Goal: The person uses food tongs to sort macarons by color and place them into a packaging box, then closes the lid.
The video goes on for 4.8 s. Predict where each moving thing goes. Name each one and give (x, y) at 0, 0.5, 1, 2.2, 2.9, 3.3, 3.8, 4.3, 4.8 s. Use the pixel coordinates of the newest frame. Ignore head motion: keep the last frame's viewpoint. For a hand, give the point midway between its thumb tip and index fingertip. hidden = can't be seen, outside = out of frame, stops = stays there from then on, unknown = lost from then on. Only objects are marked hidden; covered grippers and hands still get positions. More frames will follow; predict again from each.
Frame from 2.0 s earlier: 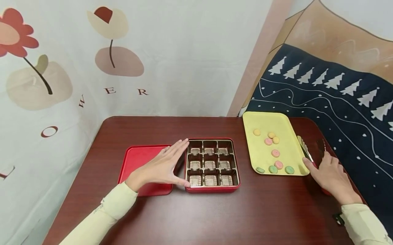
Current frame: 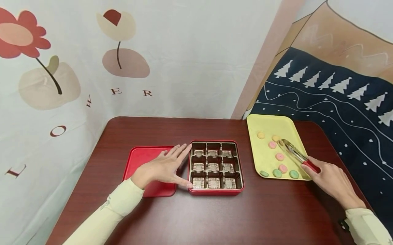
metal tongs with red handles: (302, 158) (303, 159) (287, 167) (257, 191) (265, 187) (282, 176) (298, 170) (303, 170) (305, 170)
yellow macaron: (281, 144) (283, 143) hidden (233, 180) (231, 185) stops
right hand: (299, 162) (301, 164) (286, 173) (254, 197) (263, 193) (280, 182) (299, 177) (301, 175) (303, 174)

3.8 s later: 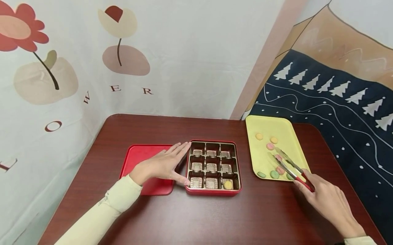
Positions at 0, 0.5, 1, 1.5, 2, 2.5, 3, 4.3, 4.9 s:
metal tongs with red handles: (296, 173) (300, 172) (302, 172) (298, 170) (271, 170) (253, 176) (248, 178) (283, 189) (288, 190)
pink macaron: (278, 158) (282, 156) (285, 156) (282, 153) (249, 152) (232, 162) (226, 166) stops
right hand: (296, 179) (298, 177) (300, 176) (295, 174) (270, 176) (252, 182) (248, 183) (281, 193) (287, 197)

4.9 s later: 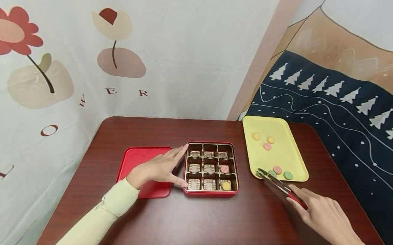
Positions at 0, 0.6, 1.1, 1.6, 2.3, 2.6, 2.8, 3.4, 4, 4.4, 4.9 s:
metal tongs with red handles: (286, 189) (281, 183) (265, 169) (252, 165) (247, 167) (251, 167) (260, 164) (283, 160) (284, 162) (285, 163) (282, 158)
green macaron: (261, 174) (258, 166) (242, 152) (230, 150) (224, 156) stops
right hand: (285, 196) (280, 189) (262, 174) (251, 171) (247, 171) (251, 172) (260, 169) (282, 167) (282, 168) (282, 168) (278, 164)

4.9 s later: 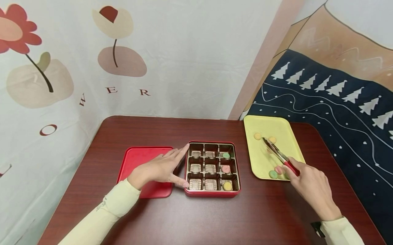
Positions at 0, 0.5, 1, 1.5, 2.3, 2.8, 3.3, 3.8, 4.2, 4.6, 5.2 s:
metal tongs with red handles: (284, 159) (257, 158) (235, 168) (228, 173) (249, 166) (272, 153) (274, 152) (274, 152) (275, 155) (264, 164) (246, 194)
pink macaron: (268, 144) (240, 146) (216, 156) (208, 163) (211, 169) stops
yellow macaron: (257, 136) (257, 136) (257, 136) (257, 136) (257, 136) (257, 136) (257, 136) (258, 138) (257, 137) (241, 142) (216, 172)
right hand: (280, 164) (253, 163) (233, 173) (226, 177) (247, 171) (269, 162) (273, 163) (272, 159) (272, 160) (263, 169) (246, 199)

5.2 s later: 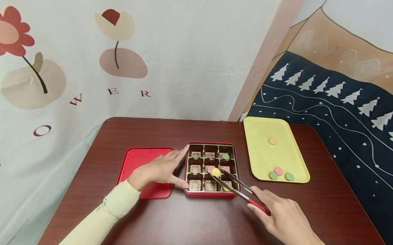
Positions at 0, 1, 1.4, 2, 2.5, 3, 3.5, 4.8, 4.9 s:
metal tongs with red handles: (246, 194) (267, 191) (293, 186) (298, 188) (297, 186) (294, 181) (267, 167) (236, 170) (237, 172)
yellow macaron: (216, 173) (211, 186) stops
pink macaron: (278, 171) (278, 171) (278, 171) (281, 170) (281, 167) (274, 164) (247, 152) (207, 165) (207, 165)
right hand: (245, 199) (266, 197) (292, 191) (294, 190) (294, 189) (291, 185) (263, 172) (233, 175) (236, 176)

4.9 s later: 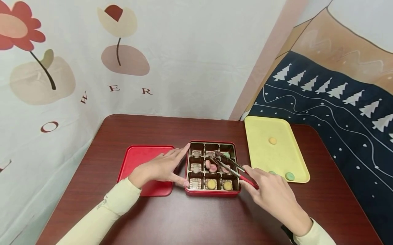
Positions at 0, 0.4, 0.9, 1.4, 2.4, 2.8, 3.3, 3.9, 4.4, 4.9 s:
metal tongs with red handles: (238, 171) (237, 176) (232, 173) (231, 172) (228, 174) (227, 173) (222, 169) (225, 160) (230, 158) (220, 160)
right hand: (236, 176) (236, 179) (231, 178) (230, 178) (232, 183) (231, 184) (226, 181) (230, 166) (232, 161) (226, 153)

